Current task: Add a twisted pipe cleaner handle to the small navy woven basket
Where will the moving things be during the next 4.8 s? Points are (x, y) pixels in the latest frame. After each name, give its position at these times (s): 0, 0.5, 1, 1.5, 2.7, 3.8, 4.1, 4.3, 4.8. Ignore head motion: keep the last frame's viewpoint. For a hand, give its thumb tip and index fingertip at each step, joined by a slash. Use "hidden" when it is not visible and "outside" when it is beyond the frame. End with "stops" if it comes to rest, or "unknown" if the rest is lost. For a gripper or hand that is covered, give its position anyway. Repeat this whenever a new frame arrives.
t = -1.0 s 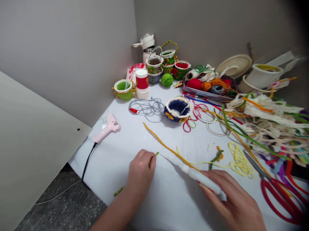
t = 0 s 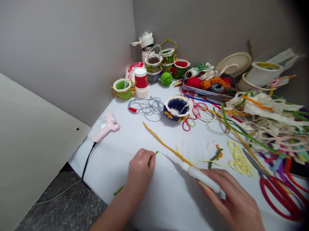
white glue bottle with long nozzle: (204, 178) (203, 179) (204, 179) (204, 179) (175, 143) (115, 104) stops
green and yellow twisted pipe cleaner: (150, 162) (150, 161) (150, 162) (150, 161) (135, 155) (126, 202) (138, 214) (138, 215) (146, 200)
left hand: (151, 156)/(155, 157) (151, 156)/(155, 157) (151, 156)/(155, 157) (151, 155)/(155, 157) (135, 155)/(135, 156) (157, 168)/(156, 169) (171, 179)/(168, 178) (171, 181)/(168, 179) (165, 164)/(163, 165)
right hand: (204, 186)/(201, 174) (203, 187)/(200, 174) (204, 188)/(201, 175) (205, 187)/(202, 174) (169, 146)/(167, 137) (160, 159)/(156, 159) (177, 175)/(174, 175) (176, 174)/(176, 177) (176, 166)/(175, 171)

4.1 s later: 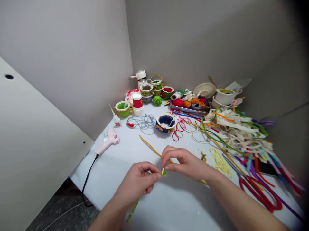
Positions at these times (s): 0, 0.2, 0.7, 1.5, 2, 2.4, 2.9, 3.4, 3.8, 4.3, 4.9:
green and yellow twisted pipe cleaner: (137, 202) (137, 203) (143, 194) (162, 175) (151, 173) (162, 166) (145, 202) (162, 169) (156, 175) (170, 176) (157, 175)
left hand: (162, 174)/(160, 176) (161, 176)/(160, 176) (157, 163)/(156, 166) (159, 175)/(164, 177) (157, 166)/(160, 168) (159, 169)/(163, 171) (162, 165)/(161, 167) (162, 170)/(162, 171) (162, 172)/(165, 174) (167, 177)/(172, 179) (168, 174)/(169, 175)
right hand: (164, 168)/(163, 170) (164, 168)/(164, 171) (165, 164)/(164, 168) (167, 173)/(167, 176) (164, 164)/(164, 167) (168, 165)/(168, 169) (181, 164)/(178, 164) (173, 170)/(171, 168) (173, 170)/(171, 171) (174, 172)/(176, 173) (185, 171)/(182, 169)

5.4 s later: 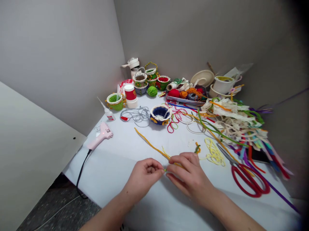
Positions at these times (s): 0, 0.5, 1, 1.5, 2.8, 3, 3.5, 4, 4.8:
green and yellow twisted pipe cleaner: (162, 171) (152, 172) (154, 174) (171, 165) (174, 162) (165, 165) (154, 186) (158, 172) (156, 126)
left hand: (163, 171)/(163, 171) (163, 170)/(163, 170) (164, 172)/(165, 173) (172, 166)/(172, 166) (176, 163)/(176, 164) (175, 164)/(177, 165) (178, 167)/(176, 167) (177, 151)/(173, 151) (160, 119)/(163, 126)
right hand: (170, 173)/(168, 171) (174, 171)/(176, 169) (173, 172)/(175, 170) (178, 166)/(176, 166) (181, 162)/(180, 165) (184, 154)/(186, 173) (182, 165)/(180, 167) (188, 146)/(185, 156) (186, 122)/(186, 125)

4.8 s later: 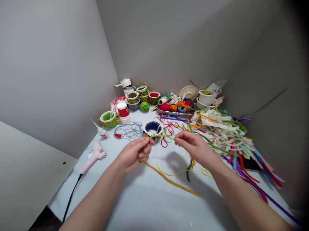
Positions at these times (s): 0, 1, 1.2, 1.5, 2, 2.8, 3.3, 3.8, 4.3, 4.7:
green and yellow twisted pipe cleaner: (146, 145) (156, 113) (156, 112) (154, 112) (154, 110) (153, 113) (153, 117) stops
left hand: (150, 138)/(154, 144) (151, 116)/(152, 116) (150, 119)/(151, 118) (147, 120)/(147, 122) (150, 118)/(150, 119) (148, 118)/(148, 120) (149, 123)/(148, 122) (146, 124)/(146, 124) stops
right hand: (175, 138)/(176, 141) (163, 117)/(163, 120) (166, 114)/(165, 119) (166, 115)/(163, 120) (163, 119)/(163, 122) (164, 119)/(164, 121) (160, 123)/(160, 124) stops

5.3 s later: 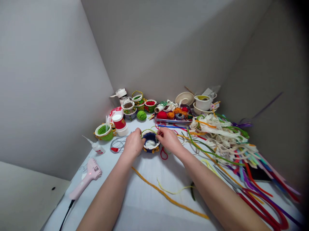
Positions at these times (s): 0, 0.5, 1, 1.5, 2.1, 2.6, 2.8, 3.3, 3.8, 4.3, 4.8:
green and yellow twisted pipe cleaner: (149, 130) (149, 130) (149, 130) (149, 128) (148, 130) (148, 130) (148, 130) (148, 129) (149, 129) (149, 126) (157, 123)
left hand: (143, 139)/(141, 134) (142, 139)/(142, 135) (143, 136)/(141, 135) (144, 138)/(142, 132) (141, 141)/(141, 137) (142, 142)/(141, 137) (142, 142)/(141, 138) (141, 141)/(142, 137) (144, 138)/(142, 136) (145, 134)/(144, 135) (151, 135)/(151, 134)
right hand: (158, 136)/(158, 137) (159, 136)/(158, 137) (158, 136)/(158, 137) (159, 136)/(158, 137) (159, 136)/(158, 136) (158, 137)/(157, 136) (159, 137)/(158, 135) (159, 137)/(156, 133) (159, 136)/(157, 135) (158, 131)/(159, 131) (164, 133)/(164, 129)

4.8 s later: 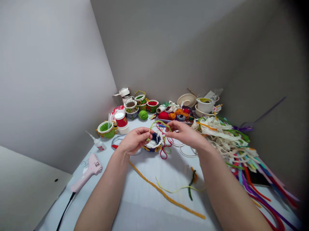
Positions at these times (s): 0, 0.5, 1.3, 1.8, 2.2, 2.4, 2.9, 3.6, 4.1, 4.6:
green and yellow twisted pipe cleaner: (159, 122) (160, 136) (163, 141) (164, 141) (164, 141) (163, 140) (160, 127) (156, 139) (155, 133) (155, 128)
left hand: (152, 134)/(153, 133) (160, 138)/(162, 143) (158, 136)/(164, 142) (162, 146)/(163, 146) (164, 146)/(163, 146) (164, 145)/(163, 145) (159, 136)/(159, 136) (149, 131)/(158, 139) (154, 130)/(156, 137) (151, 127)/(158, 131)
right hand: (165, 133)/(166, 128) (164, 134)/(162, 138) (167, 136)/(167, 141) (167, 137)/(168, 143) (167, 137)/(168, 143) (167, 136)/(169, 143) (172, 124)/(171, 127) (162, 133)/(164, 139) (163, 132)/(166, 141) (162, 131)/(162, 137)

